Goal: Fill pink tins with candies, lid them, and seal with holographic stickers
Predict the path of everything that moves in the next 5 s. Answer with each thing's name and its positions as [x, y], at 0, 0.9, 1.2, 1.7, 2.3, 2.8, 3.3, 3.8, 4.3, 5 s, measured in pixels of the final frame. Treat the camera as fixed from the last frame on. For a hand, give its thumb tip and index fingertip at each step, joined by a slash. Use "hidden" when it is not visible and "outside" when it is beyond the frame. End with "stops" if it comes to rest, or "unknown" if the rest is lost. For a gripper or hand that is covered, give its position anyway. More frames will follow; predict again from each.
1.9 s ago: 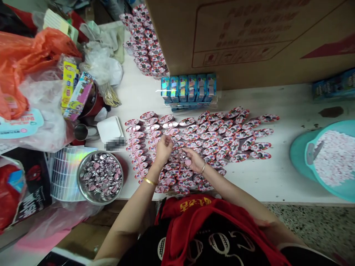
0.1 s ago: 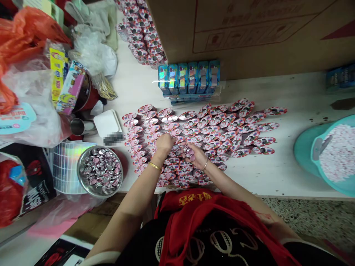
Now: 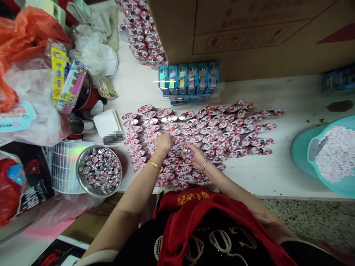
handful of pink and silver candies: [188, 154] [189, 163] [191, 163] [187, 171] [191, 170] [189, 182] [184, 185] [189, 185] [187, 187] [185, 193]
left hand: [176, 138]/[170, 141] [177, 145]/[172, 148] [178, 146]/[175, 147] [183, 164]/[185, 164] [178, 152]/[172, 154] [184, 173]/[184, 173] [179, 176]/[180, 177] [173, 159]/[169, 159] [183, 177]/[181, 175] [174, 166]/[169, 169]
right hand: [187, 143]/[182, 144] [188, 151]/[185, 155] [188, 150]/[186, 154] [185, 161]/[185, 166] [188, 162]/[188, 162] [184, 172]/[185, 172] [183, 180]/[184, 178] [186, 177]/[185, 177] [185, 179]/[186, 178] [181, 183]/[184, 183]

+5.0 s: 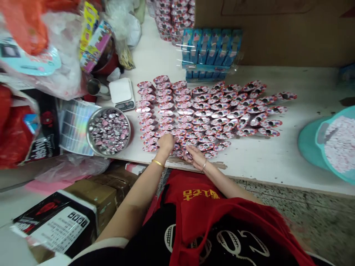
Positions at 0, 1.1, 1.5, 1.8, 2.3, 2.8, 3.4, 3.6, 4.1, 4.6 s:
handful of pink and silver candies: [189, 156] [195, 166] [200, 165] [199, 166] [205, 167] [205, 170] [218, 170] [214, 165] [216, 163] [234, 156]
left hand: [180, 138]/[174, 140] [185, 152]/[182, 153] [185, 154]/[180, 154] [189, 155]/[186, 153] [191, 150]/[189, 151] [194, 151]/[190, 151] [213, 158]/[212, 159] [210, 153]/[205, 153] [213, 153]/[207, 152] [228, 154]/[228, 153]
right hand: [187, 145]/[189, 149] [194, 155]/[192, 159] [199, 156]/[198, 160] [198, 155]/[199, 158] [204, 154]/[204, 160] [205, 156]/[204, 164] [220, 155]/[214, 162] [215, 153]/[216, 165] [219, 152]/[216, 161] [248, 146]/[234, 145]

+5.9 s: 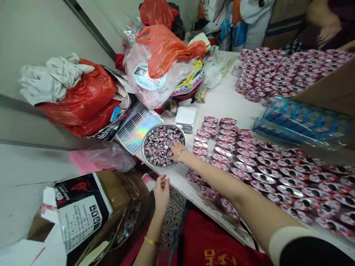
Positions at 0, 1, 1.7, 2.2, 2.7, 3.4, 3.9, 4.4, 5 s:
handful of pink and silver candies: hidden [170, 151] [265, 217] [296, 237] [283, 229] [289, 224] [287, 221] [303, 221] [302, 218]
left hand: [168, 177]/[166, 175] [166, 155]/[164, 150] [237, 191]/[234, 190] [243, 190]/[236, 188] [276, 214]/[272, 211] [250, 183]/[239, 180] [273, 195]/[271, 196] [263, 179]/[254, 177] [295, 203]/[286, 200]
right hand: [172, 157]/[170, 146] [164, 144]/[164, 145] [260, 203]/[256, 203] [290, 215]/[282, 219] [279, 208]/[275, 214] [287, 211]/[278, 209] [285, 203]/[279, 205] [302, 208]/[289, 204] [300, 203]/[290, 200]

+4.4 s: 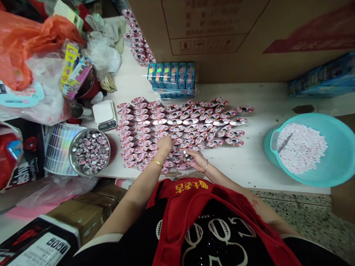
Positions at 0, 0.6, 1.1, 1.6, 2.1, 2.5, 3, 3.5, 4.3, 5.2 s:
handful of pink and silver candies: [189, 157] [186, 156] [186, 145] [184, 144] [192, 150] [190, 149] [187, 150] [185, 149] [178, 140] [190, 140]
left hand: [176, 140]/[172, 141] [184, 149]/[181, 149] [182, 136]/[179, 138] [178, 135]/[175, 137] [175, 134]/[173, 135] [174, 134]/[170, 135] [175, 133]/[171, 133] [182, 143]/[179, 144] [172, 135]/[172, 133] [185, 136]/[186, 137]
right hand: [185, 150]/[182, 151] [182, 148]/[181, 149] [185, 136]/[184, 139] [183, 137]/[184, 140] [189, 140]/[187, 143] [185, 141]/[183, 140] [183, 142]/[182, 135] [182, 143]/[178, 140] [175, 142]/[175, 136] [185, 130]/[182, 128]

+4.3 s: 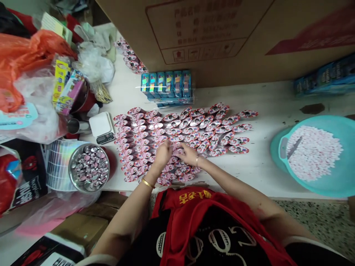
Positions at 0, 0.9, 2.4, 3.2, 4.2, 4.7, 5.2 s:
handful of pink and silver candies: [179, 151] [191, 153] [187, 142] [186, 142] [193, 136] [194, 130] [198, 132]
left hand: [172, 146]/[173, 143] [186, 148]/[187, 149] [171, 123]/[170, 121] [183, 131]/[182, 133] [191, 135]/[192, 130] [184, 111]/[180, 111] [183, 115]/[184, 114]
right hand: [176, 154]/[176, 147] [185, 143]/[182, 140] [186, 131]/[184, 135] [185, 126]/[182, 136] [194, 123]/[189, 129] [193, 124]/[193, 124] [196, 127]/[196, 127]

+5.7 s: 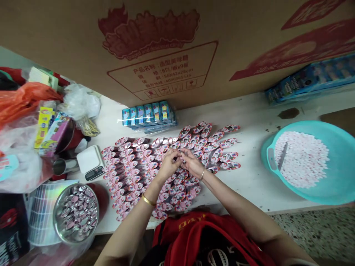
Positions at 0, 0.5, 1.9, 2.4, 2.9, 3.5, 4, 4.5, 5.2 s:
handful of pink and silver candies: hidden hidden hidden hidden hidden [84, 216] [91, 230] [197, 208] [214, 189]
left hand: [182, 159]/[183, 159] [174, 146]/[170, 147] [182, 150]/[174, 149] [124, 201]/[124, 195] [122, 251]/[128, 245] [91, 246]/[99, 238] [85, 235]/[91, 230] [201, 230]/[201, 222] [179, 163]/[179, 160]
right hand: [181, 154]/[182, 150] [186, 154]/[183, 154] [184, 157]/[181, 151] [131, 190]/[126, 177] [97, 220]/[92, 214] [74, 217]/[76, 212] [83, 227]/[85, 220] [190, 197]/[190, 200] [208, 179]/[205, 178]

